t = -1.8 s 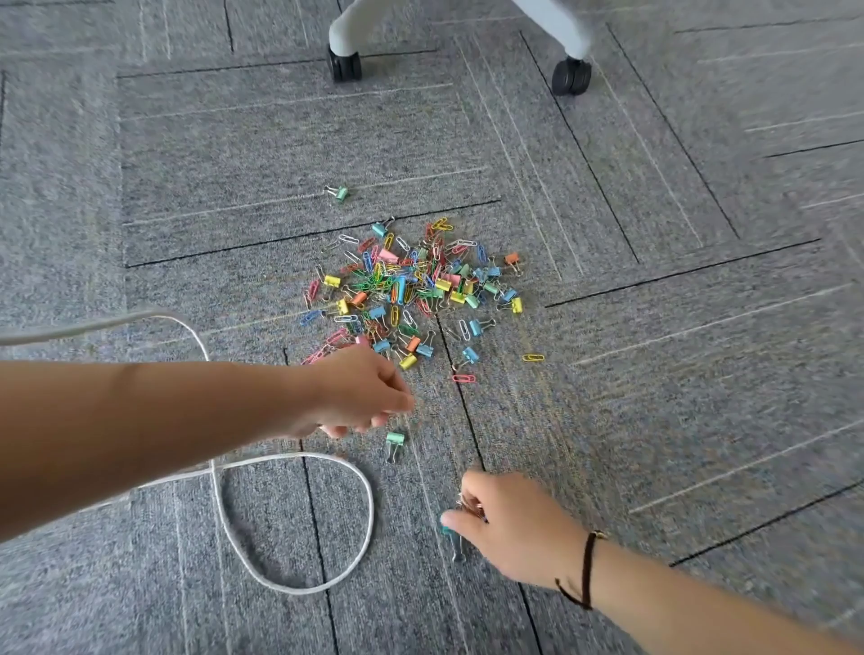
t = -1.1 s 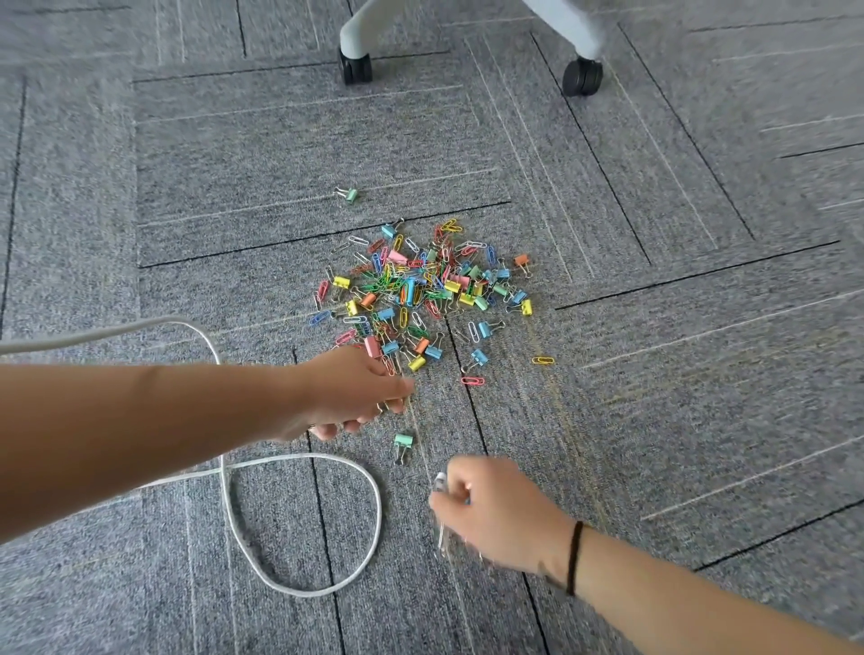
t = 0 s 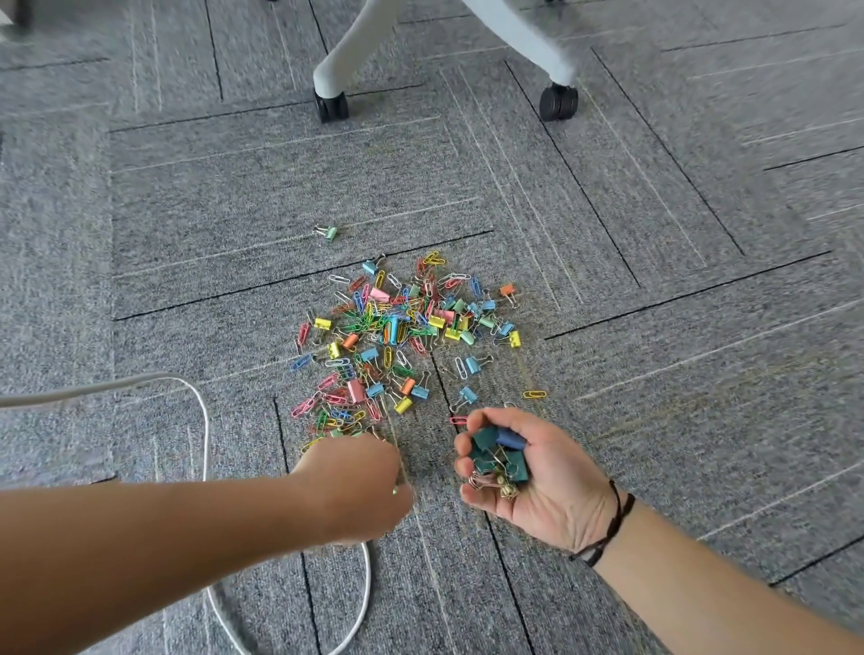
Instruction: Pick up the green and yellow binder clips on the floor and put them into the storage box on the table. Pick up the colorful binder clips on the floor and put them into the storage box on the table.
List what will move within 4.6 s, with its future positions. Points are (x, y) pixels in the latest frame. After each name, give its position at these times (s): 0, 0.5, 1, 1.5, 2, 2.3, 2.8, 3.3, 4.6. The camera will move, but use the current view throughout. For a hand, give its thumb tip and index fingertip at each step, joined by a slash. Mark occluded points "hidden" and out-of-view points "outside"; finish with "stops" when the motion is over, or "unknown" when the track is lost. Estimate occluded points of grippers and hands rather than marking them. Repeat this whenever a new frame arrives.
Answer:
bunch of gold and green binder clips: hidden (323, 413) (354, 268) hidden hidden hidden hidden hidden hidden
bunch of teal and blue binder clips: (497, 458) (470, 437) (491, 346) hidden hidden hidden hidden hidden hidden
left hand: (407, 476)/(382, 498) (368, 384)/(360, 418) (364, 223)/(392, 231) unknown
right hand: (480, 413)/(462, 429) (460, 373)/(440, 414) (487, 292)/(466, 321) unknown

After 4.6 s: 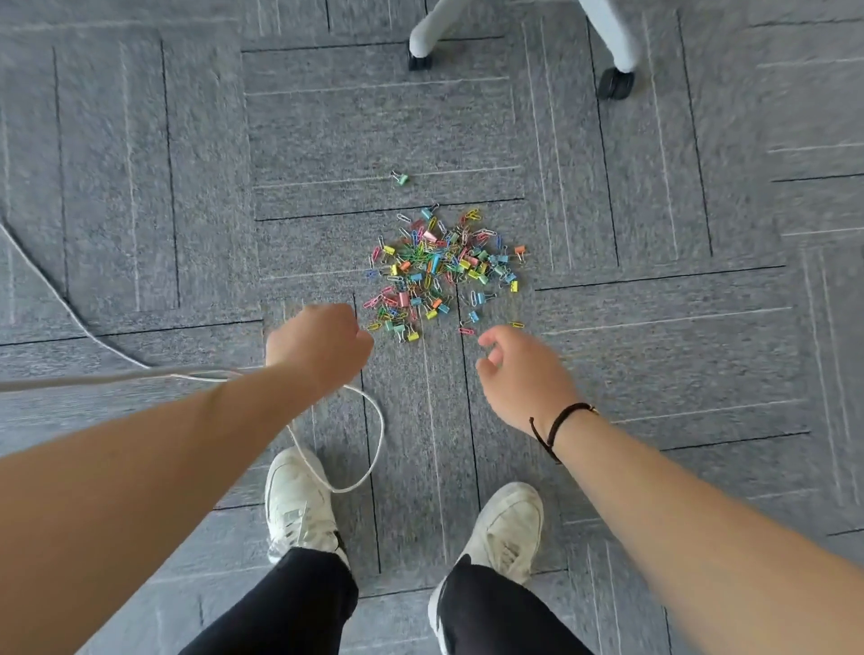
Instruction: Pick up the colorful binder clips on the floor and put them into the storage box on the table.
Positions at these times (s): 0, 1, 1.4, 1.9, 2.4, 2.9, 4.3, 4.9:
small blue binder clip: hidden (467, 313) (432, 287) (387, 284) (387, 290) (374, 287) (383, 292) (378, 295)
small blue binder clip: (443, 308) (443, 308) (443, 308) (443, 308) (443, 293) (360, 291) stops
small orange binder clip: (436, 303) (436, 303) (436, 303) (436, 303) (436, 303) hidden (445, 303) (377, 285)
left hand: (351, 328)/(352, 341) (411, 271)/(429, 298) (392, 261)/(416, 286) (374, 247)/(406, 274) (371, 244)/(407, 281) (358, 243)/(394, 276) (369, 244)/(405, 283) (374, 265)/(397, 284)
right hand: (486, 353)/(481, 336) (474, 316)/(455, 306) (435, 298)/(430, 287) (439, 313)/(446, 297) (438, 297)/(439, 294) (426, 314)/(435, 306) (440, 304)/(440, 308) (405, 309)/(413, 297)

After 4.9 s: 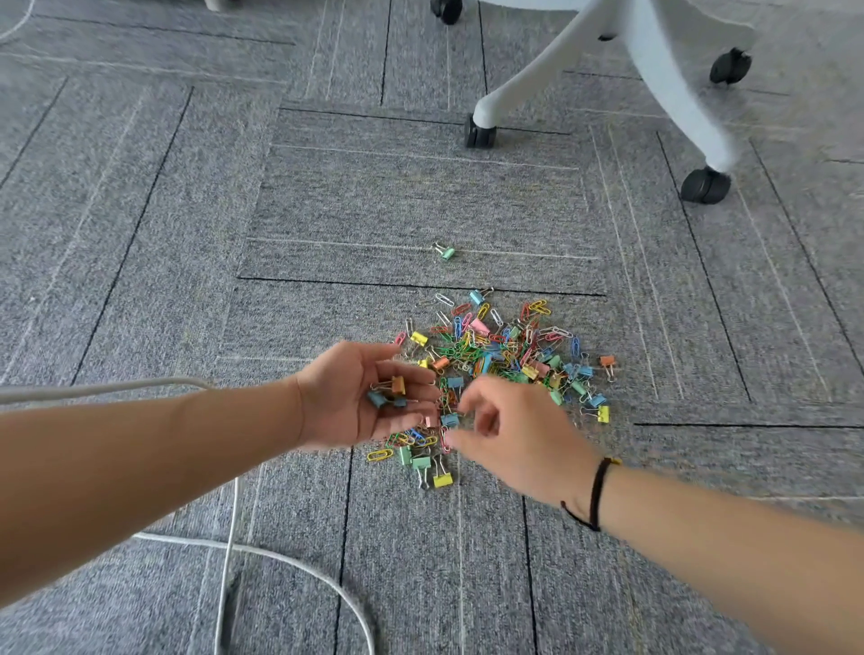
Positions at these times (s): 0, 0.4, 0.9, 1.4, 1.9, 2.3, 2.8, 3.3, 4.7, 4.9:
small blue binder clip: (398, 401) (406, 385) (394, 386) (398, 401) hidden hidden hidden hidden hidden hidden
small orange binder clip: (398, 385) (404, 369) (392, 370) (399, 383) (400, 390) (403, 389) (406, 388) (387, 364) (387, 372) hidden
small green binder clip: (421, 462) (421, 462) (449, 454) (479, 445) (375, 397) (377, 395) (376, 396) (362, 373) (362, 382) (380, 388)
small yellow binder clip: (443, 479) (443, 479) (443, 479) (443, 479) (443, 479) (476, 474) (379, 387) (361, 367) (365, 376) (387, 383)
small green binder clip: (405, 455) (405, 455) (405, 455) (405, 455) (405, 455) (405, 455) (405, 455) (393, 480) (391, 388) (410, 403)
pink binder clip: (431, 415) (431, 415) (431, 415) (431, 415) (431, 415) (431, 415) (431, 415) (431, 415) hidden (405, 378)
bunch of colorful binder clips: (389, 393) (395, 379) (384, 380) (390, 393) (388, 399) (391, 397) (392, 395) (377, 373) (378, 380) (398, 392)
left hand: (399, 354)/(432, 387) (404, 331)/(439, 369) (390, 332)/(423, 368) (398, 342)/(430, 385) (402, 354)/(437, 391) (402, 351)/(436, 393) (404, 358)/(438, 390) (382, 340)/(420, 365) (376, 335)/(415, 371) (409, 343)/(435, 373)
right hand: (444, 431)/(457, 411) (398, 473)/(425, 413) (434, 466)/(434, 461) (485, 467)/(475, 449) (461, 442)/(468, 421) (462, 473)/(457, 471) (440, 382)/(427, 364) (392, 485)/(392, 472) (430, 382)/(439, 352) (412, 367)/(419, 342)

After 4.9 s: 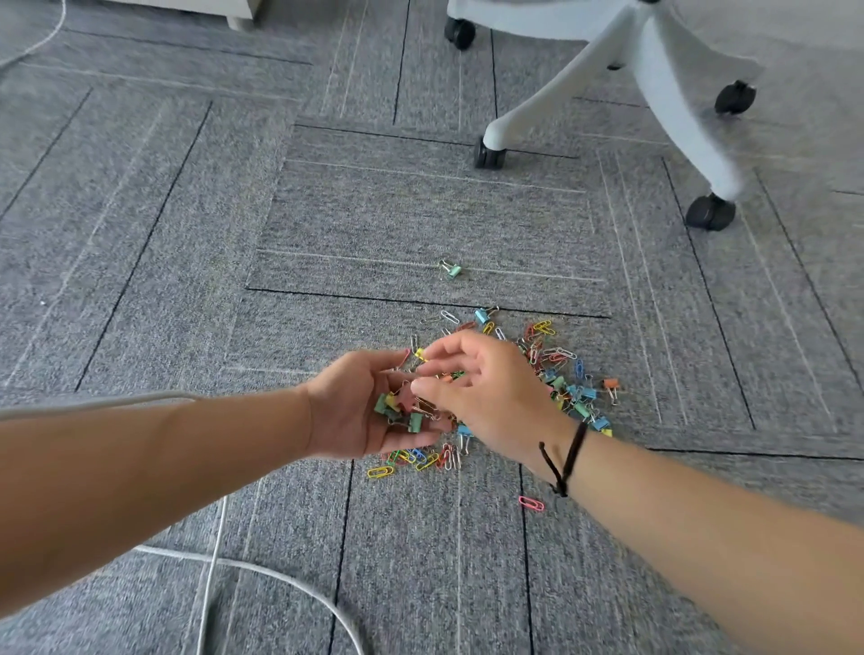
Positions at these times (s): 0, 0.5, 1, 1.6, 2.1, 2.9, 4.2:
small yellow binder clip: (393, 401) (373, 396) (396, 404) hidden hidden hidden hidden
pink binder clip: (409, 396) (383, 377) (401, 378) (423, 372) (442, 366) (444, 373) (453, 394)
small blue binder clip: (464, 431) (468, 430) (447, 390) (392, 371) (462, 374) (464, 383) (475, 406)
bunch of colorful binder clips: (401, 409) (375, 399) (398, 402) (384, 385) (441, 388) (442, 395) (451, 418)
bunch of blue, green and yellow binder clips: hidden hidden hidden hidden hidden (590, 452) (570, 455)
left hand: (414, 360)/(439, 391) (399, 366)/(410, 391) (406, 364)/(438, 388) (413, 353)/(414, 372) (463, 353)/(487, 380) (464, 359)/(489, 393) (478, 383)/(500, 417)
right hand: (417, 385)/(425, 359) (452, 426)/(474, 429) (437, 400)/(443, 380) (627, 389)/(625, 389) (590, 446)/(596, 408) (585, 454)/(581, 448) (543, 458)/(558, 437)

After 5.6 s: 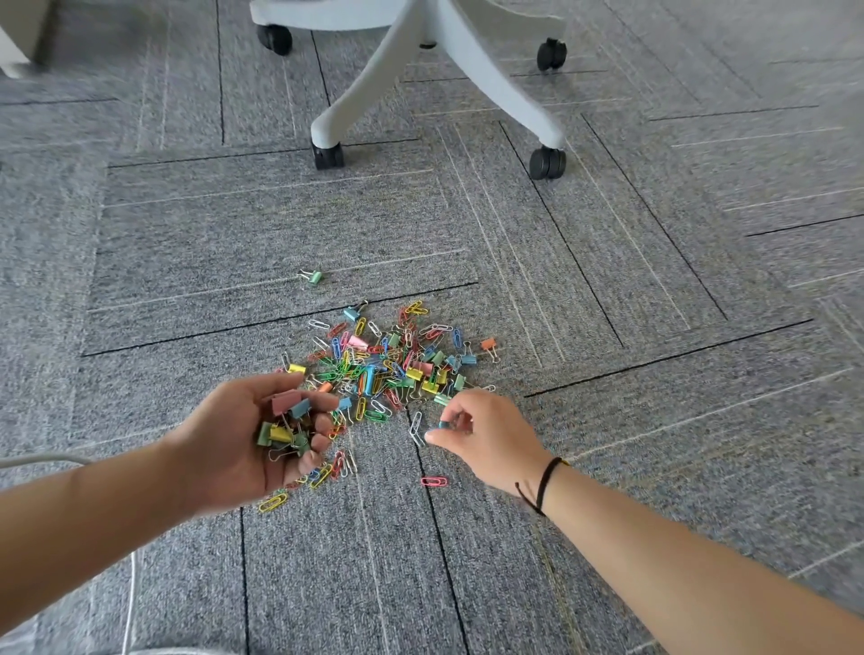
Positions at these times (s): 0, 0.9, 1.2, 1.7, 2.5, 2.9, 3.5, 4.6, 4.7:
bunch of blue, green and yellow binder clips: (447, 424) (463, 386) (460, 384) (486, 402) (518, 393) (485, 385) (445, 376) (462, 400) (456, 404)
right hand: (424, 431)/(443, 428) (429, 401)/(466, 370) (433, 384)/(463, 372) (473, 406)/(482, 401) (508, 347)/(506, 367) (473, 365)/(457, 368) (419, 381)/(438, 353) (443, 408)/(449, 380) (439, 419)/(446, 380)

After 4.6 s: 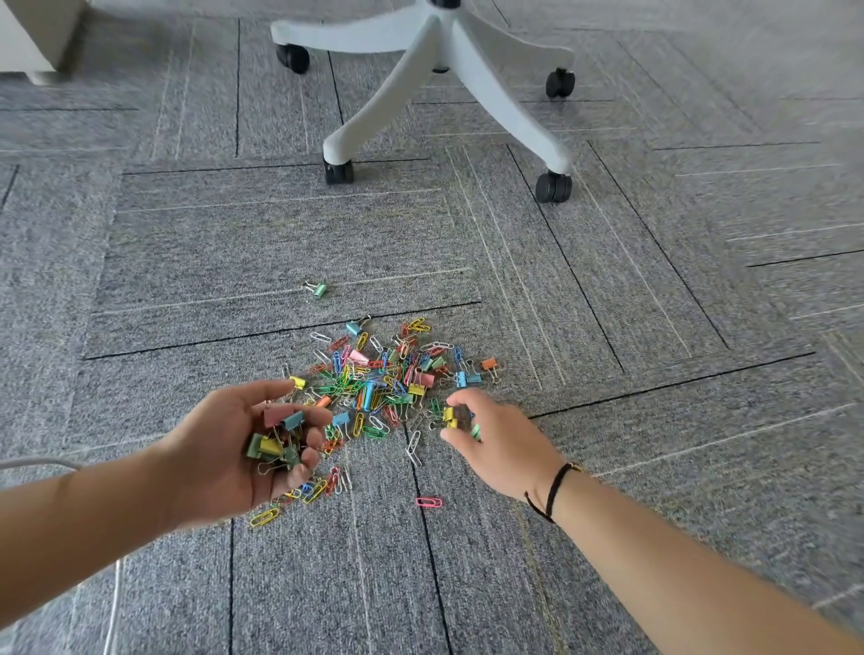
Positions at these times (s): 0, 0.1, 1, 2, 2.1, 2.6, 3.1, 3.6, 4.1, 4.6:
bunch of blue, green and yellow binder clips: (460, 420) (455, 423) (462, 421) (466, 383) (465, 382) (457, 390) (494, 409) (468, 388) (454, 394) (490, 411)
right hand: (441, 427)/(449, 399) (437, 438)/(445, 398) (455, 407)/(464, 434) (455, 380)/(456, 375) (453, 389)/(458, 364) (444, 392)/(458, 378) (490, 366)/(473, 380) (451, 383)/(438, 385) (441, 398)/(445, 388) (474, 383)/(473, 396)

